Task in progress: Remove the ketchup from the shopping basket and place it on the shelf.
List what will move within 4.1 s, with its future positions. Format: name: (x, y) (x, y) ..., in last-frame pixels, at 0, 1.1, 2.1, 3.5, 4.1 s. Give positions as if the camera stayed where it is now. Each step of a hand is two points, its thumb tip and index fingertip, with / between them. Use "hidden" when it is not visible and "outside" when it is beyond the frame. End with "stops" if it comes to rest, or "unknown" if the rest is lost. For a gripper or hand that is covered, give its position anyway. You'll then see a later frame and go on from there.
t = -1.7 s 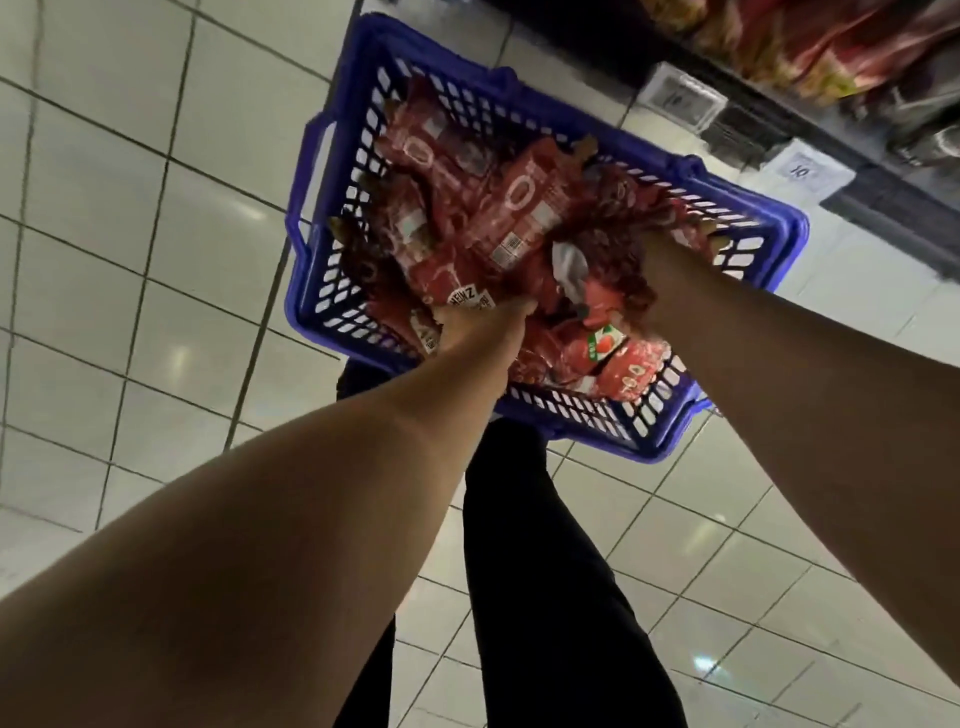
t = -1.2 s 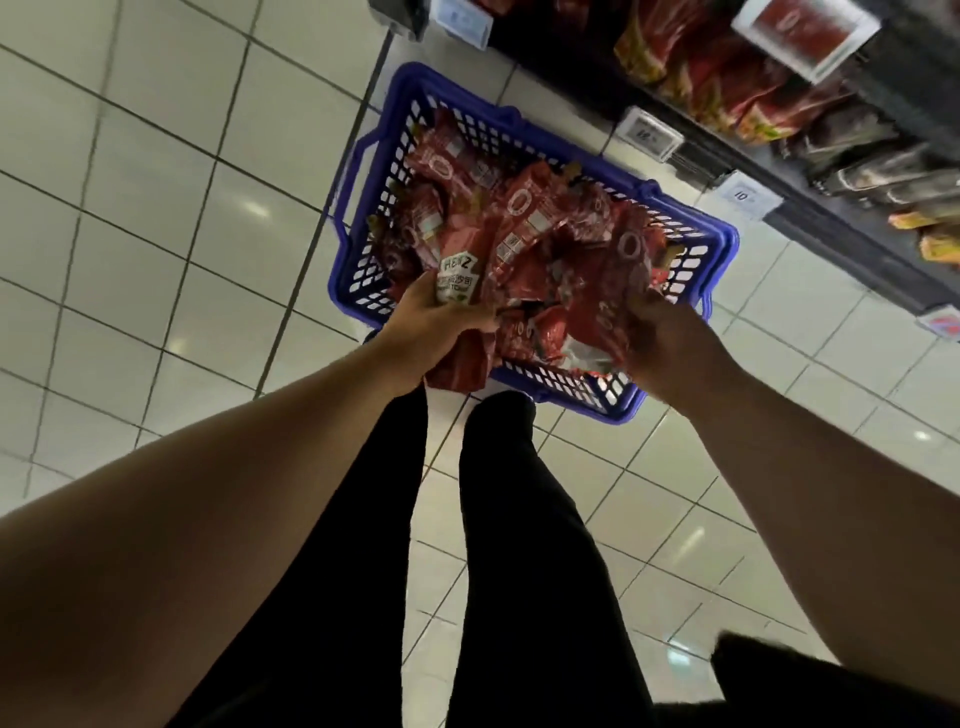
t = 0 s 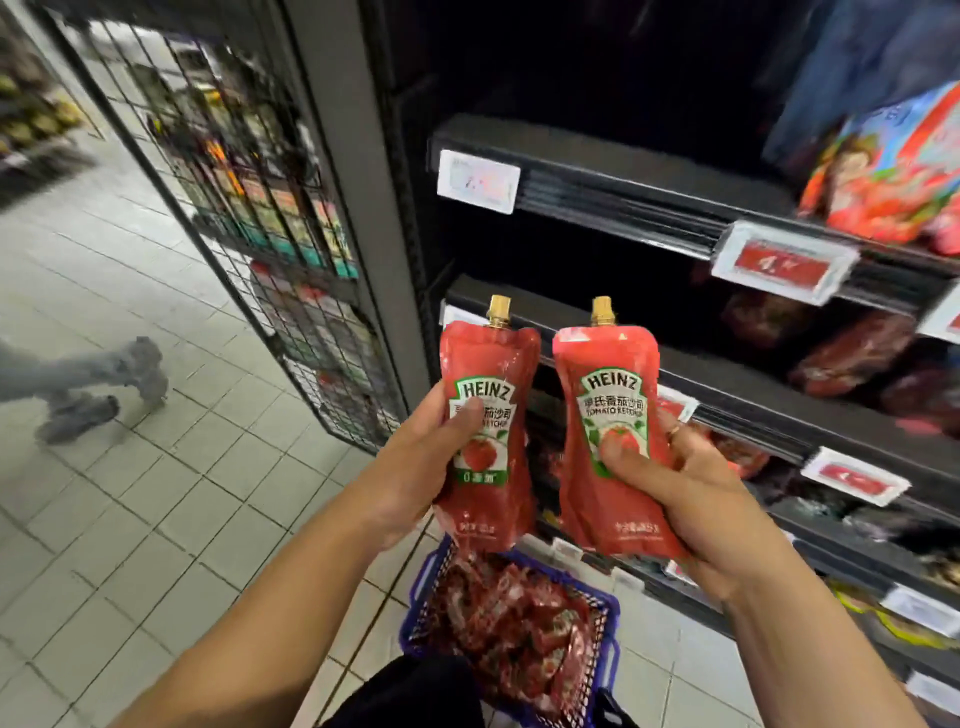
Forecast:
red Heinz ketchup pouch: (485, 435) outside outside outside outside
red Heinz ketchup pouch: (615, 438) (614, 71) outside outside outside
left hand: (486, 397)/(497, 378) outside (599, 43)/outside (651, 20)/outside (660, 30)/outside
right hand: (601, 451)/(602, 412) (641, 114)/(650, 98) outside outside outside

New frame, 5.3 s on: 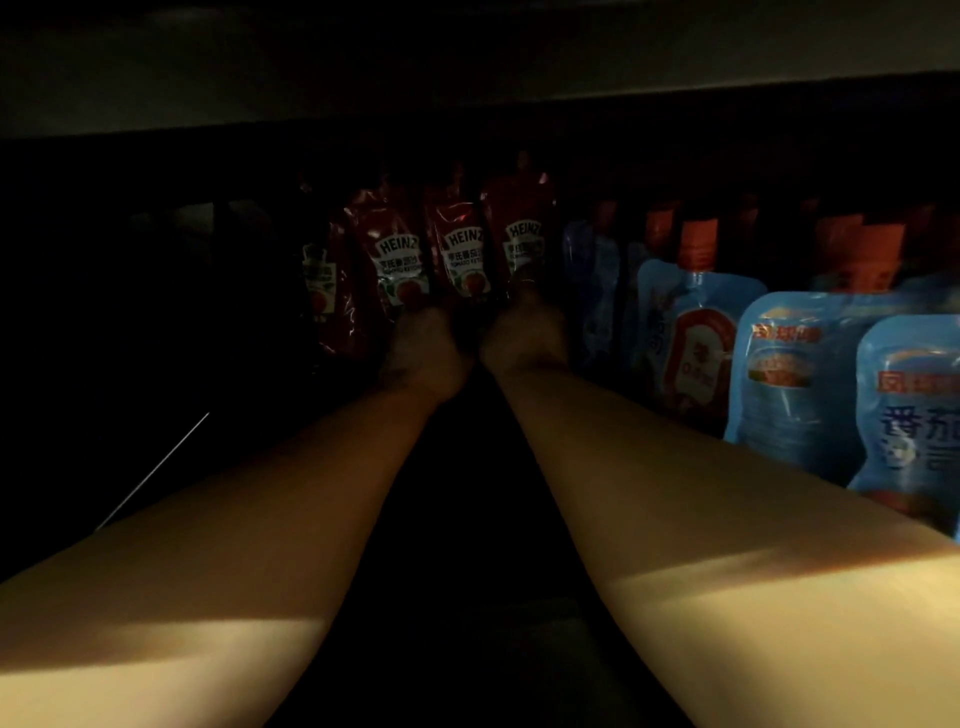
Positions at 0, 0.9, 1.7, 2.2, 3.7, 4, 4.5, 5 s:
red Heinz ketchup pouch: (461, 251) (469, 279) stops
red Heinz ketchup pouch: (521, 240) (525, 247) (531, 273) stops
left hand: (474, 327)/(466, 307) (414, 339)/(368, 313) (302, 412)/(287, 395) (296, 508)/(307, 475) outside outside outside outside
right hand: (489, 313)/(520, 284) (471, 314)/(538, 277) (523, 411)/(549, 401) (680, 569)/(671, 543) outside outside outside outside

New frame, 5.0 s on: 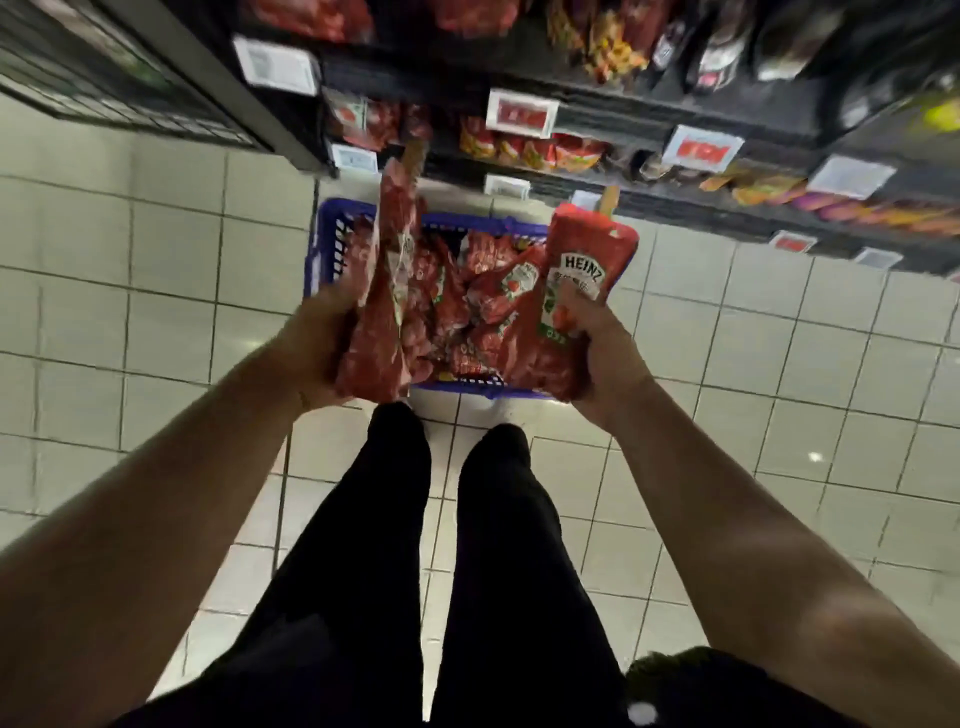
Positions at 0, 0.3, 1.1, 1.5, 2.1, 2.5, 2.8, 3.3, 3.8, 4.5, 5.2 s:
left hand: (388, 273)/(432, 296) (354, 150)/(560, 78) unknown
right hand: (552, 291)/(533, 288) (717, 196)/(708, 140) unknown

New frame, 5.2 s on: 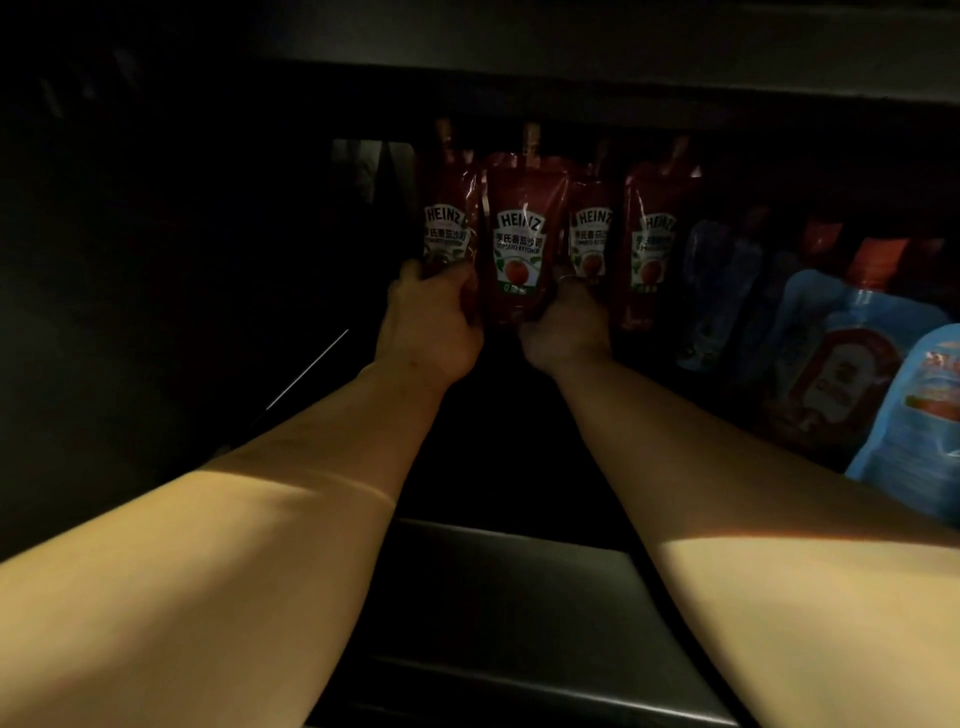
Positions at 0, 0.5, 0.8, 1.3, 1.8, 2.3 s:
red Heinz ketchup pouch: (449, 236) (431, 230) (429, 233) (424, 233) (432, 258) (432, 258)
left hand: (474, 317)/(474, 279) (447, 308)/(448, 276) (426, 304)/(405, 274) (444, 280)/(408, 271) (475, 313)/(466, 311) (433, 494)/(445, 458)
right hand: (519, 312)/(540, 276) (524, 316)/(541, 295) (527, 315)/(543, 292) (580, 310)/(591, 313) (717, 457)/(751, 450) outside

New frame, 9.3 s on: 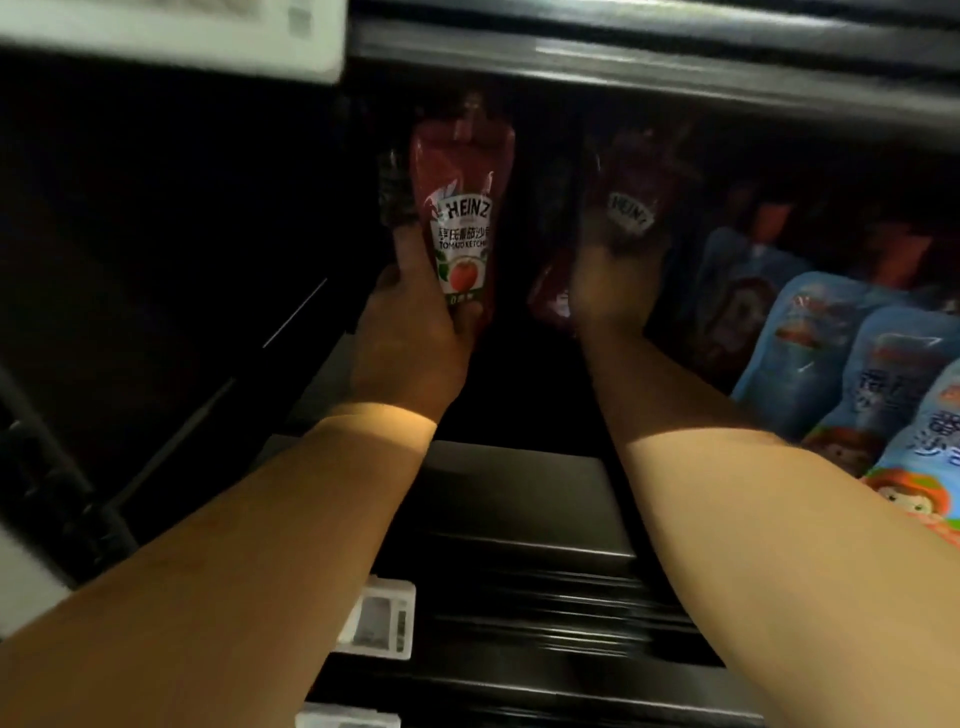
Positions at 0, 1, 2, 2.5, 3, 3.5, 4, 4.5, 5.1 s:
red Heinz ketchup pouch: (461, 233) (526, 209) (549, 205) (546, 220) stops
red Heinz ketchup pouch: (622, 225) (612, 208) (620, 206) (614, 205) stops
left hand: (475, 302)/(419, 221) (525, 274)/(492, 203) (543, 306)/(528, 214) (517, 282)/(514, 231) (490, 265)/(380, 206) (488, 268)/(390, 202) (493, 272)/(394, 215) (379, 341)/(365, 320) (322, 503)/(339, 479)
right hand: (591, 203)/(647, 223) (555, 229)/(644, 228) (555, 269)/(616, 206) (539, 263)/(607, 240) (527, 265)/(623, 221) (515, 281)/(618, 222) (516, 284)/(618, 225) (565, 323)/(615, 288) (692, 517)/(693, 499)

